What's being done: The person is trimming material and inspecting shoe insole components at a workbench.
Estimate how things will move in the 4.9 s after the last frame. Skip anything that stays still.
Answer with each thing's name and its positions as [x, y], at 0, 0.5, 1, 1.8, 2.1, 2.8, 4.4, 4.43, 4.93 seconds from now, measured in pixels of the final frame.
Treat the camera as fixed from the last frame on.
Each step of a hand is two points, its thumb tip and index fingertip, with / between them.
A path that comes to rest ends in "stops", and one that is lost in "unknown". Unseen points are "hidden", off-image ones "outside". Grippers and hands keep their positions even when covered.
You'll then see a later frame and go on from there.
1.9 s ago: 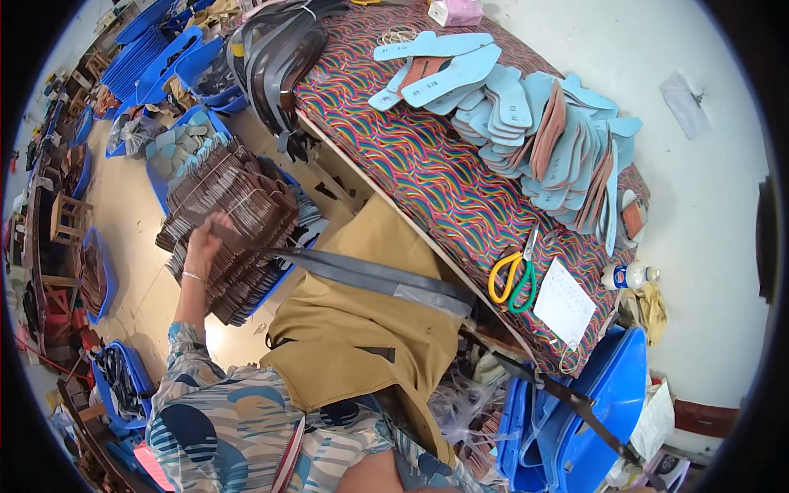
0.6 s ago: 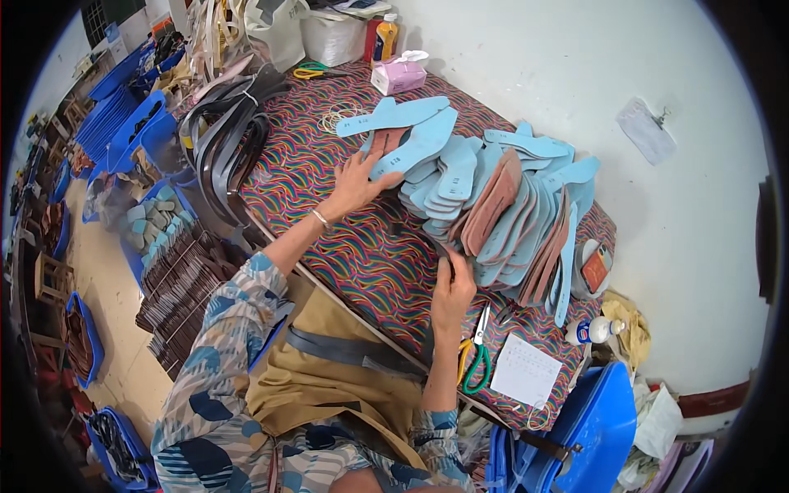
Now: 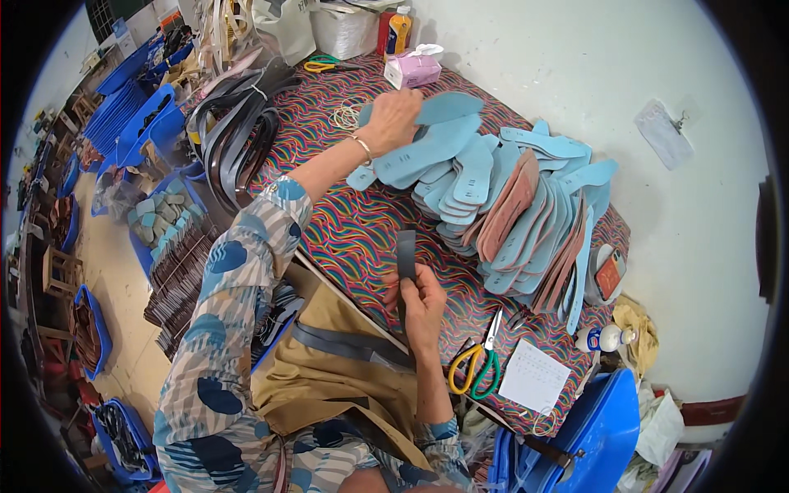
light blue insole with reddish underside: [432, 111] [412, 140] [368, 132] [355, 138] [352, 126] [351, 226] [392, 288] [388, 283] [389, 274]
light blue insole with reddish underside: [429, 148] [429, 148] [429, 148] [406, 159] [407, 161] [412, 201] stops
long brown and grey edging strip: [406, 261] [426, 256] [417, 233] [341, 345] [342, 344] [441, 280] [417, 344] [416, 339] [419, 321]
left hand: [413, 113]/[409, 106] [406, 170]/[410, 140] [366, 164]/[372, 139] [350, 136]/[360, 147] [343, 123]/[357, 135] [348, 236]/[378, 241] [407, 314]/[410, 313] [405, 308]/[409, 308] [410, 296]/[423, 295]
right hand: [406, 279]/[397, 273] [431, 246]/[418, 249] [427, 199]/[417, 202] [417, 165]/[422, 165] [416, 168]/[422, 168] [442, 284]/[430, 274] [430, 321]/[426, 326] [426, 327]/[421, 332] [405, 348]/[405, 336]

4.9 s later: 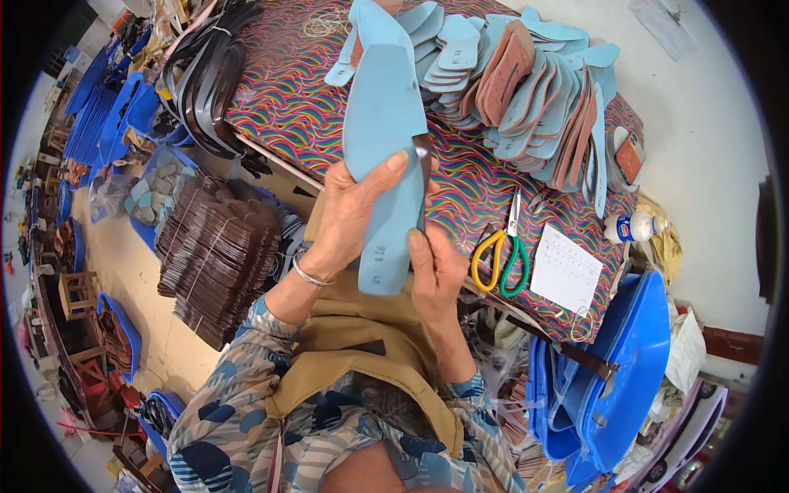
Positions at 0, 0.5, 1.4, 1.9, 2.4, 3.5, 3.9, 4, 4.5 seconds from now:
light blue insole with reddish underside: [385, 160] [400, 150] [334, 124] [324, 158] [374, 238] [393, 268] [400, 244] [399, 244] [405, 232]
long brown and grey edging strip: [423, 197] [433, 194] [390, 199] [403, 204] [430, 240] [436, 235] [418, 220] [416, 223] [421, 213]
left hand: [405, 161]/[422, 162] [422, 197]/[429, 208] [389, 153]/[396, 147] [395, 178]/[406, 178] [393, 282]/[407, 223] [415, 255]/[416, 253] [413, 191]/[430, 199] [413, 188]/[432, 198] [430, 234]/[444, 223]
right hand: [414, 236]/[412, 222] [457, 206]/[435, 203] [397, 263]/[402, 235] [412, 244]/[409, 246] [437, 257]/[438, 249] [448, 269]/[451, 265] [421, 258]/[425, 252] [415, 268]/[420, 262] [423, 241]/[431, 240]

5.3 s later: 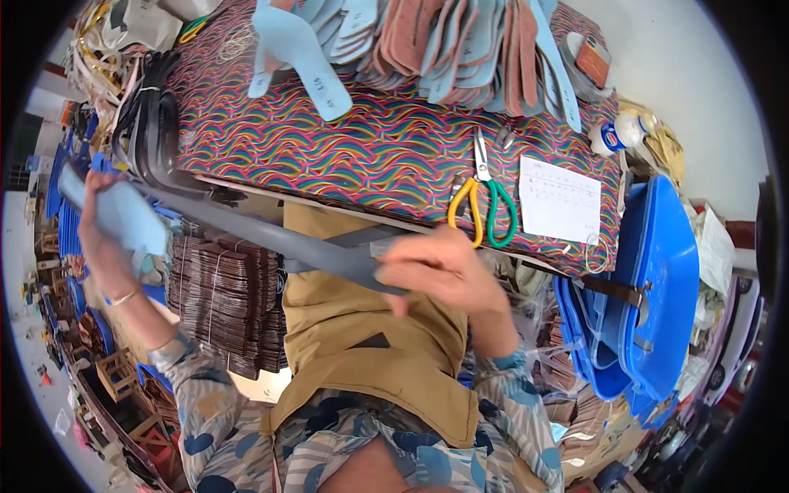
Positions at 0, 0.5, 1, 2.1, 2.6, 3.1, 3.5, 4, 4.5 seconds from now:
light blue insole with reddish underside: [123, 214] [233, 273] [271, 243] [213, 278] [280, 275] [284, 266] [281, 262] [273, 247] [285, 234]
long brown and grey edging strip: [284, 243] [343, 245] [375, 232] [252, 245] [281, 244] [281, 236] [280, 232] [259, 245] [278, 241]
small metal thread snips: [507, 136] [507, 136] hidden [277, 265] hidden hidden hidden [325, 248] [347, 237]
left hand: [94, 181]/[102, 167] [216, 231]/[225, 225] [268, 194]/[275, 185] [167, 256]/[172, 249] [228, 253]/[234, 246] [231, 249]/[237, 243] [229, 247]/[236, 239] [236, 234]/[247, 221] [281, 228]/[278, 211]
right hand: [386, 269]/[387, 283] [480, 191]/[481, 181] [519, 156]/[515, 143] [275, 272]/[268, 285] [299, 247]/[289, 265] [302, 252]/[291, 251] [303, 240]/[297, 247] [312, 245]/[310, 240] [322, 241]/[341, 243]

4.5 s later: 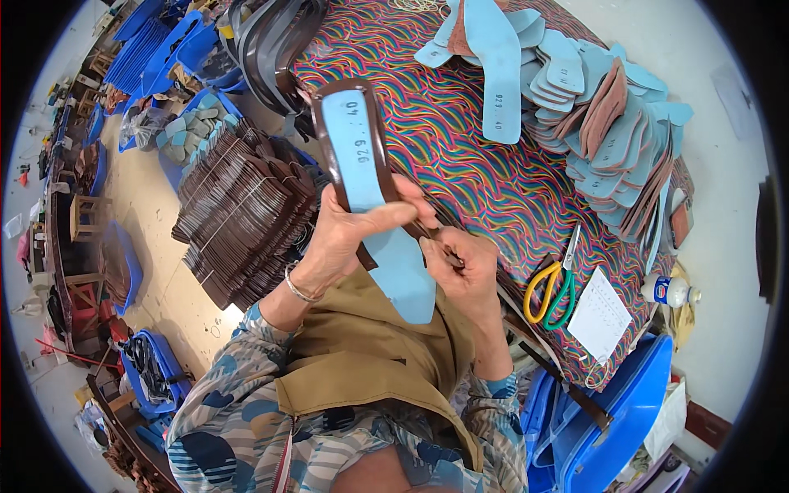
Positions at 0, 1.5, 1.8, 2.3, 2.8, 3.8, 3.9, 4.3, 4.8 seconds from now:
light blue insole with reddish underside: [377, 210] [414, 252] [422, 240] [410, 251] [373, 243] [366, 52] stops
long brown and grey edging strip: [419, 229] [471, 271] [471, 271] [471, 271] [471, 271] [411, 253] [435, 258] [441, 295] [432, 307]
small metal thread snips: [446, 253] [505, 179] [520, 186] [502, 195] [501, 184] [449, 296] [446, 301] [461, 336] [467, 332]
left hand: [413, 212]/[415, 192] [436, 253]/[465, 257] [438, 199]/[470, 232] [429, 178]/[441, 211] [403, 195]/[422, 191] [392, 220]/[400, 207] [399, 257]/[415, 237] [365, 296]/[381, 286] [338, 306]/[354, 287]
right hand: [425, 243]/[440, 255] [505, 172]/[477, 173] [490, 174]/[492, 188] [471, 186]/[463, 203] [478, 173]/[471, 194] [454, 301]/[458, 283] [449, 309]/[451, 291] [458, 341]/[462, 328] [468, 337]/[472, 322]

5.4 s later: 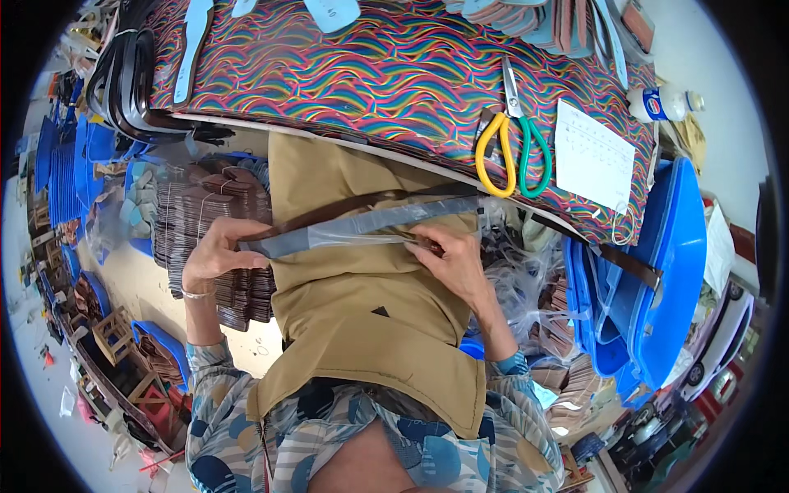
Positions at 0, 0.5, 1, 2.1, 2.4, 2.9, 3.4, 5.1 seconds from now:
long brown and grey edging strip: [357, 227] [368, 223] [382, 248] [394, 220] [344, 207] [266, 199] [290, 188] [140, 229]
small metal thread snips: [427, 244] [413, 222] [486, 279] [518, 287] [506, 286] [340, 206] [358, 190] [207, 183]
left hand: [267, 265]/[272, 235] [261, 257]/[268, 243] [241, 238]/[248, 224] [239, 202]/[243, 200] [234, 192]/[236, 188] [240, 180]/[243, 173] [280, 197]/[303, 209] [158, 250]/[160, 231]
right hand: [413, 251]/[415, 236] [424, 228]/[421, 207] [489, 294]/[497, 277] [524, 301]/[531, 282] [509, 295]/[518, 268] [344, 210]/[332, 190] [334, 210]/[329, 203] [212, 190]/[220, 180]

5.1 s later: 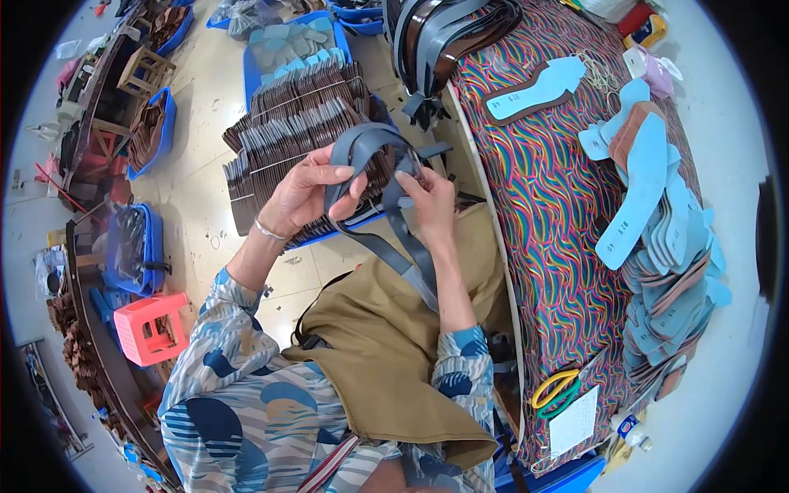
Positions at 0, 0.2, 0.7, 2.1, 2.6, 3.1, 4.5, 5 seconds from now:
long brown and grey edging strip: [382, 154] [377, 159] [460, 241] [493, 402] [528, 373] [553, 374] [552, 467] [576, 434]
small metal thread snips: [411, 166] [454, 207] [572, 238] [586, 405] [587, 420] hidden [586, 460] [588, 433]
left hand: [341, 164]/[359, 153] [291, 136]/[304, 125] [315, 155]/[309, 165] [569, 392]/[573, 369] [580, 345]/[593, 322] [603, 208]/[623, 198] [536, 467]/[563, 483] [551, 439]/[578, 438]
right hand: [409, 178]/[418, 178] [436, 212]/[441, 223] [537, 219]/[540, 229] [563, 408]/[555, 405] [565, 420]/[565, 413] [567, 492]/outside [569, 461]/[571, 459] [571, 430]/[572, 437]

